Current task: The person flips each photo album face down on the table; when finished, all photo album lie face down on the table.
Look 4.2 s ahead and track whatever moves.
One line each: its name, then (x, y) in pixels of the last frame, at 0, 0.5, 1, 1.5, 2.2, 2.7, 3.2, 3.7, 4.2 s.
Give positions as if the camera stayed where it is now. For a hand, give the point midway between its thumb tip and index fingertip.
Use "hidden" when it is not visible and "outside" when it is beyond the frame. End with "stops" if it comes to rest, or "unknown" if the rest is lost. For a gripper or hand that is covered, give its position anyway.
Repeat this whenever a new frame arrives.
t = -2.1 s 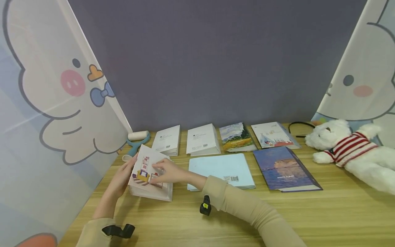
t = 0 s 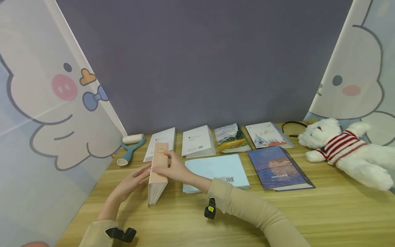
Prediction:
left hand: (147, 170) (147, 175) (149, 179) (150, 179) (151, 172) (146, 152) (141, 147) (140, 147) (143, 154)
right hand: (156, 161) (161, 167) (163, 174) (161, 181) (167, 172) (200, 142) (242, 129) (279, 126) (291, 137)

